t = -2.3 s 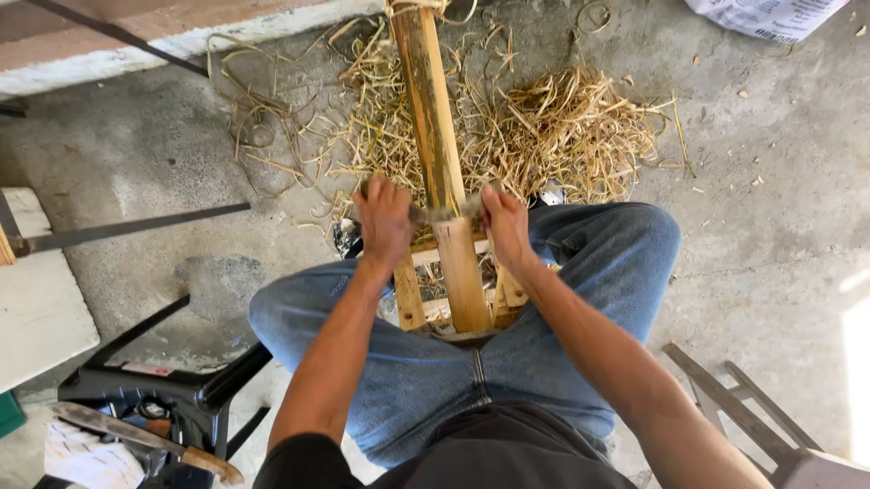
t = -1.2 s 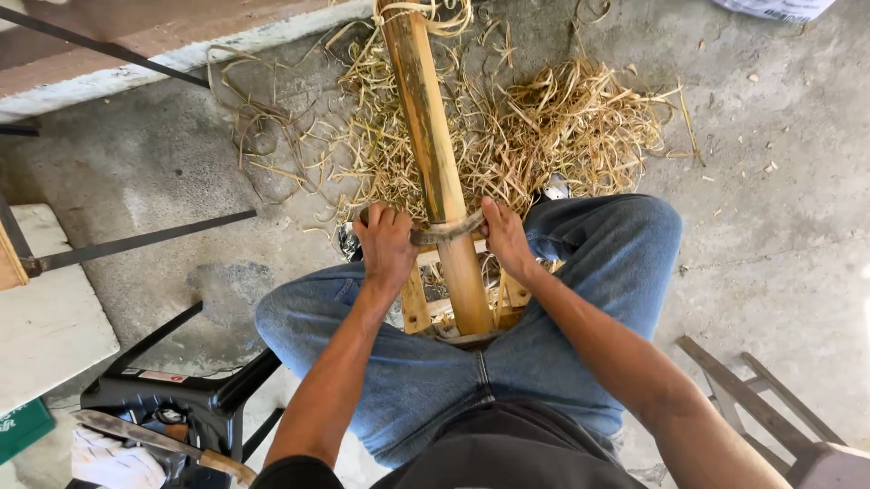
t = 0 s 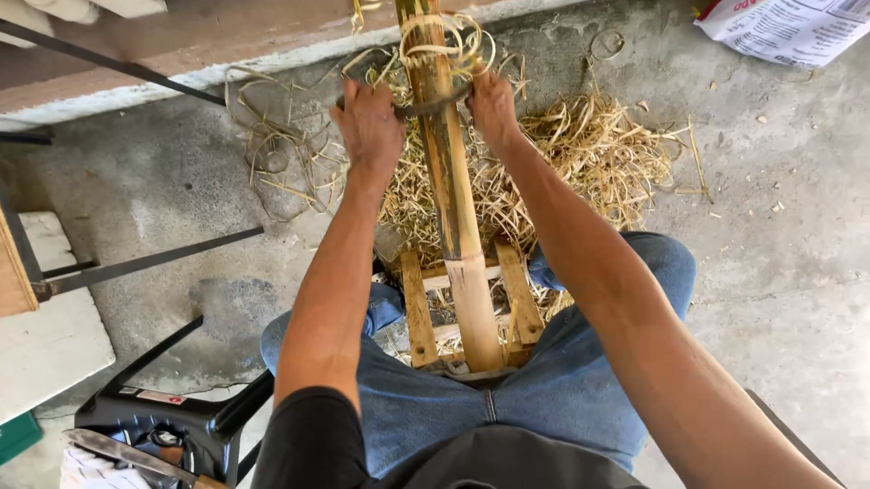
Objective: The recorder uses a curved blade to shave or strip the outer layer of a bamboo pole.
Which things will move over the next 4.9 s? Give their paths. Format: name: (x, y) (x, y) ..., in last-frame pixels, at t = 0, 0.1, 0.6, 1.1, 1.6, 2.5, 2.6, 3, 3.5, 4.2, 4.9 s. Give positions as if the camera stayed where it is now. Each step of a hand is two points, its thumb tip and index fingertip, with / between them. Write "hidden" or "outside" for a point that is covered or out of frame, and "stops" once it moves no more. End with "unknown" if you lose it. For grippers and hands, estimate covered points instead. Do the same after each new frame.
curved blade with dark handle: (419, 109) (431, 170) (441, 224) (445, 243) (444, 257) (445, 233) (454, 267) (431, 110) (445, 245) (444, 234) (434, 162)
left hand: (393, 118)/(392, 116) (402, 179)/(402, 178) (423, 228)/(417, 225) (422, 242)/(418, 238) (427, 252)/(421, 253) (423, 233)/(418, 230) (428, 256)/(422, 251) (401, 115)/(399, 116) (426, 251)/(421, 244) (420, 232)/(419, 234) (401, 162)/(404, 164)
right hand: (483, 97)/(489, 96) (484, 135)/(478, 161) (493, 184)/(490, 204) (488, 210)/(491, 209) (492, 228)/(496, 234) (493, 203)/(496, 197) (505, 221)/(500, 247) (484, 77)/(495, 73) (505, 216)/(499, 240) (509, 201)/(499, 229) (489, 139)/(493, 135)

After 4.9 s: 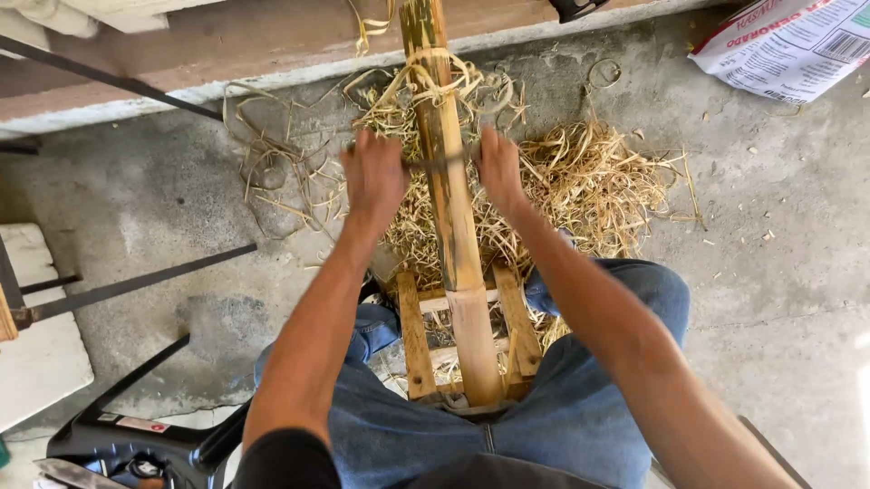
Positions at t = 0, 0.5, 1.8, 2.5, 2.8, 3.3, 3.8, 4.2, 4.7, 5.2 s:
curved blade with dark handle: (427, 164) (431, 143) (442, 270) (443, 275) (426, 177) (393, 194) (342, 243) (308, 265) (277, 289) (294, 290)
bamboo pole: (451, 198) (451, 198) (451, 198) (451, 198) (451, 198) (451, 198) (451, 198) (451, 198) (451, 198) (470, 207)
left hand: (394, 163)/(398, 165) (398, 139)/(398, 139) (420, 255)/(414, 260) (425, 261)/(417, 265) (405, 175)/(398, 181) (398, 193)/(402, 207) (379, 272)/(374, 277) (351, 287)/(348, 288) (303, 317)/(289, 326) (317, 325)/(300, 334)
right hand: (482, 145)/(485, 140) (486, 123)/(485, 132) (493, 231)/(492, 226) (491, 233)/(486, 256) (478, 127)/(472, 159) (521, 222)/(516, 253) (523, 289)/(516, 252) (536, 349)/(509, 324) (527, 260)/(513, 283) (463, 286)/(478, 268)

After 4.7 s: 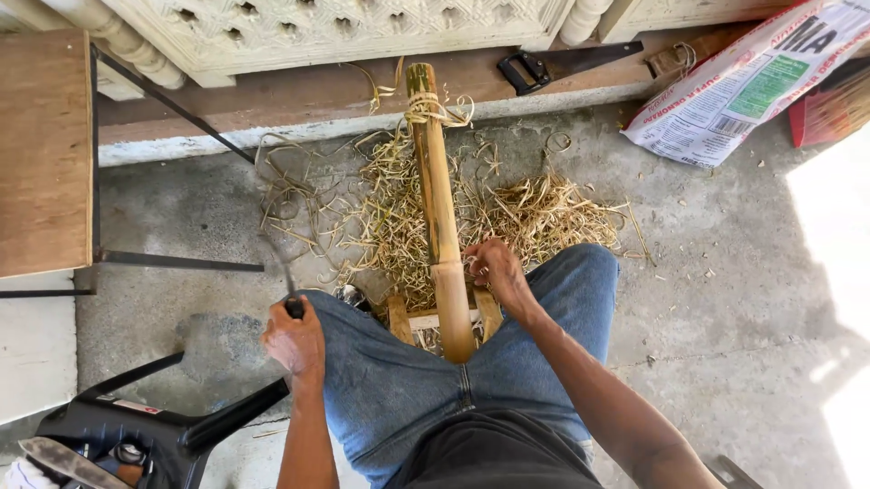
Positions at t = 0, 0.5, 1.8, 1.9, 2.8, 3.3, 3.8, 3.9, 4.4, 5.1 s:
curved blade with dark handle: (285, 272) (300, 273) (434, 322) (434, 322) (436, 320) (441, 329) (437, 308) (433, 284) (440, 305) (433, 304)
left hand: (303, 299)/(289, 306) (314, 307)/(298, 314) (414, 321)/(413, 307) (410, 319)/(413, 307) (411, 311)/(412, 306) (414, 326)/(415, 318) (412, 307)/(415, 295) (407, 288)/(411, 278) (413, 300)/(417, 293) (407, 308)/(408, 298)
right hand: (488, 240)/(479, 263) (441, 289)/(454, 282) (478, 296)/(473, 312) (474, 296)/(468, 314) (479, 294)/(473, 319) (482, 307)/(476, 322) (480, 285)/(478, 303) (476, 266)/(475, 284) (478, 286)/(477, 302) (472, 276)/(471, 297)

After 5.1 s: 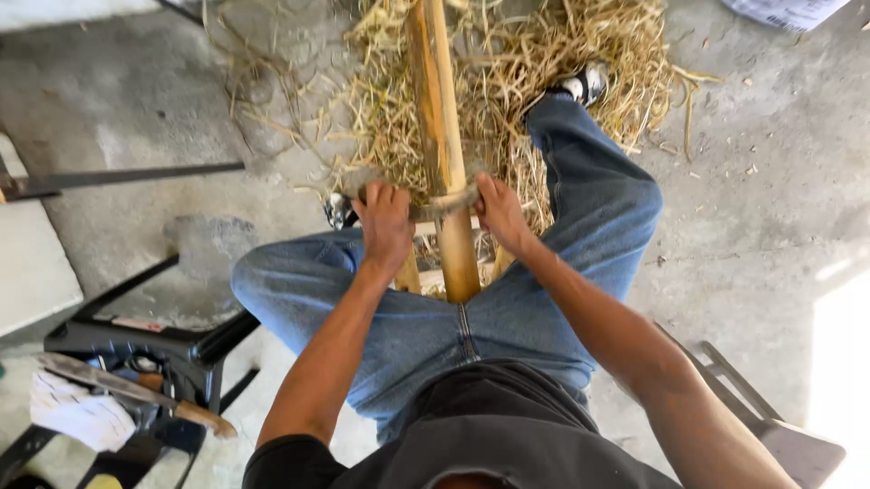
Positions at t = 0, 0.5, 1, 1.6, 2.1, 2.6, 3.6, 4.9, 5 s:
curved blade with dark handle: (434, 211) (432, 203) (433, 210) (426, 157) (426, 158) (418, 66) (426, 127) (420, 100) (416, 46)
left hand: (403, 216)/(404, 206) (406, 211)/(405, 197) (412, 225)/(407, 211) (399, 169)/(395, 159) (402, 167)/(395, 156) (381, 70)/(382, 62) (394, 132)/(392, 124) (399, 101)/(389, 87) (382, 30)/(378, 25)
right hand: (481, 175)/(479, 200) (481, 162)/(475, 191) (488, 183)/(485, 211) (478, 109)/(472, 138) (482, 109)/(470, 140) (474, 35)/(470, 48) (486, 89)/(473, 120) (489, 78)/(473, 106) (488, 20)/(464, 46)

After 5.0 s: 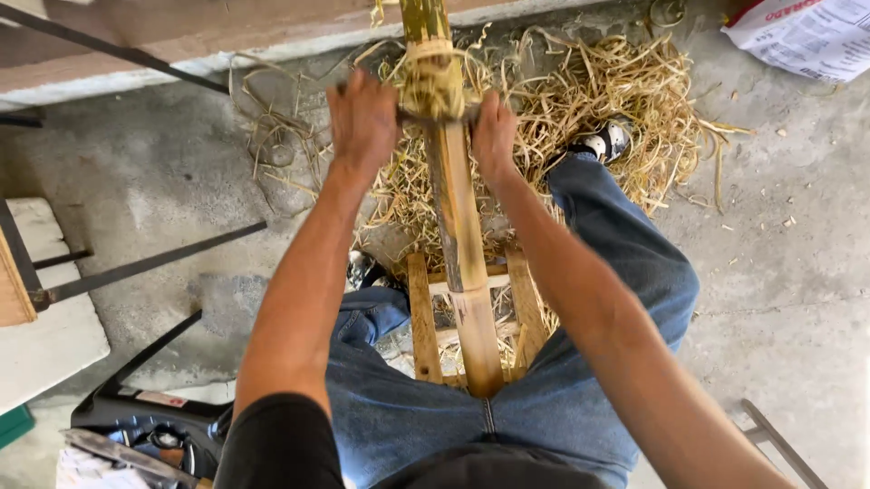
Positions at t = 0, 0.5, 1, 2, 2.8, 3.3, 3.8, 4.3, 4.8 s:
curved blade with dark handle: (424, 118) (442, 277) (421, 117) (409, 88) (420, 87) (434, 267) (416, 152) (375, 66) (428, 200)
left hand: (393, 106)/(389, 103) (419, 272)/(410, 265) (390, 123)/(387, 113) (367, 86)/(374, 88) (379, 73)/(382, 73) (417, 266)/(406, 265) (386, 146)/(381, 150) (357, 82)/(352, 91) (396, 202)/(383, 213)
right hand: (491, 92)/(469, 115) (501, 232)/(488, 259) (481, 88)/(474, 110) (467, 56)/(467, 79) (487, 82)/(474, 114) (483, 227)/(468, 248) (476, 95)/(469, 131) (420, 284)/(467, 249) (459, 284)/(498, 256)

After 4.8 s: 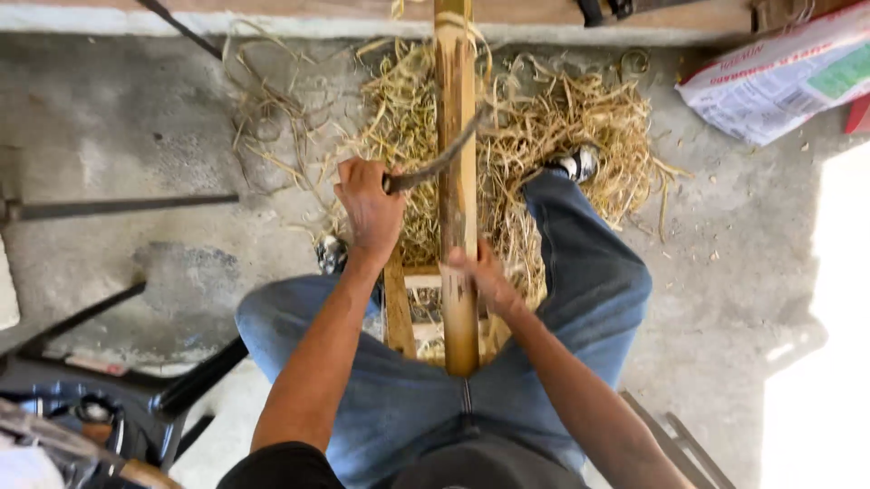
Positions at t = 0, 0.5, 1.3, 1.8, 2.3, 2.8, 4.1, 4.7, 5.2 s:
curved blade with dark handle: (432, 168) (450, 298) (451, 221) (449, 224) (448, 221) (449, 262) (449, 275) (450, 275) (449, 262)
bamboo pole: (458, 182) (463, 209) stops
left hand: (399, 167)/(386, 176) (420, 296)/(422, 288) (420, 229)/(422, 218) (422, 228)/(426, 222) (413, 223)/(420, 212) (422, 255)/(422, 251) (419, 286)/(421, 268) (424, 286)/(423, 273) (422, 265)/(425, 258)
right hand: (449, 256)/(485, 234) (504, 272)/(495, 290) (510, 181)/(494, 212) (505, 215)/(492, 240) (505, 180)/(494, 208) (504, 224)/(496, 250) (500, 235)/(494, 258) (500, 234)/(490, 258) (503, 217)/(493, 243)

